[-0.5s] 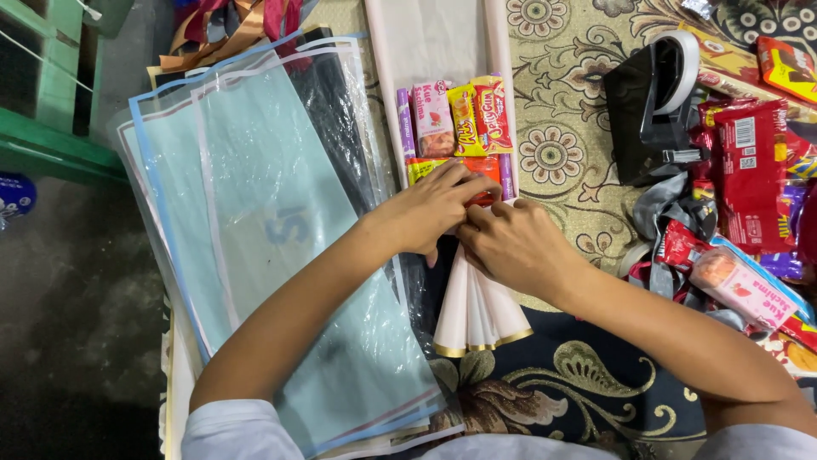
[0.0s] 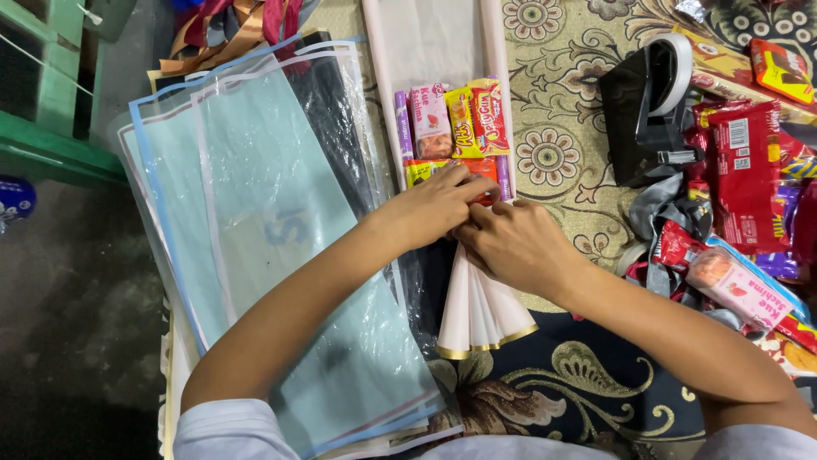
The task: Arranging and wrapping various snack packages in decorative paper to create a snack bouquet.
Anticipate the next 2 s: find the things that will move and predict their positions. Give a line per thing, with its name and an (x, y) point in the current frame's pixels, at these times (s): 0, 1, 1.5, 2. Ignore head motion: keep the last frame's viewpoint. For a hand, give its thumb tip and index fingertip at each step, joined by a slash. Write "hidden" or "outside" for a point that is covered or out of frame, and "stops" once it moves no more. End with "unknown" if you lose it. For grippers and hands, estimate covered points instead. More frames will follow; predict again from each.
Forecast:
left hand: (456, 235)/(462, 213) (470, 219)/(460, 219) (465, 214)/(464, 210) (447, 220)/(452, 215)
right hand: (466, 245)/(475, 234) (438, 253)/(430, 254) (449, 234)/(440, 228) (488, 223)/(481, 218)

